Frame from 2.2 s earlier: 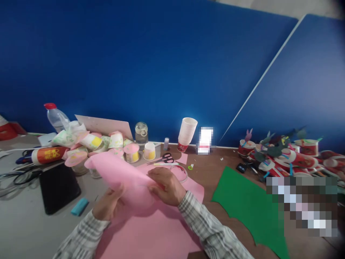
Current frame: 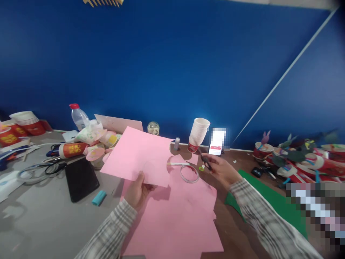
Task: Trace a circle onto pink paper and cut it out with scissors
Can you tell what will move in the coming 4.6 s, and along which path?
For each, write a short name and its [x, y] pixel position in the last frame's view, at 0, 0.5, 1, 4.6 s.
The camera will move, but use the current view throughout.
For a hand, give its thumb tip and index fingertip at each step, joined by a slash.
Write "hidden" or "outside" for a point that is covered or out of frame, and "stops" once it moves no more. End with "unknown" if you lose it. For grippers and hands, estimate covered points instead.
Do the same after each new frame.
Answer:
pink paper sheet with traced circle: [139, 157] [124, 158] [125, 158] [132, 163]
black-handled scissors: [204, 160] [178, 195] [175, 194] [172, 195]
left hand: [142, 168]/[148, 169] [140, 170]/[148, 170] [143, 171]/[147, 168] [153, 178]/[162, 178]
right hand: [205, 162]/[199, 154] [172, 213]/[170, 192] [170, 205]/[167, 194] [166, 200]/[165, 195]

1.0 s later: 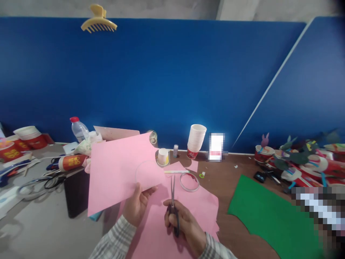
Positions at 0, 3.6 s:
pink paper sheet with traced circle: [123, 169] [130, 173]
left hand: [141, 182]/[146, 178] [151, 188]/[161, 187]

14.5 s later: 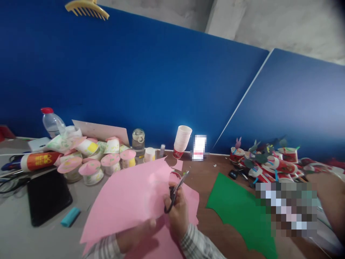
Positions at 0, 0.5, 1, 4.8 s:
pink paper sheet with traced circle: [132, 198] [137, 183] [150, 185] [134, 165]
black-handled scissors: [176, 190] [179, 202] [185, 187] [156, 206]
right hand: [165, 195]/[169, 184] [167, 214]/[166, 205] [177, 187]/[179, 188] [152, 210]/[148, 209]

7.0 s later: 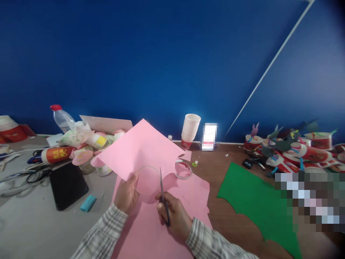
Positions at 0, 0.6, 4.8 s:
black-handled scissors: [163, 196] [162, 197] [157, 201]
right hand: [158, 204]/[156, 201] [156, 205]/[156, 202] [152, 218]/[153, 210]

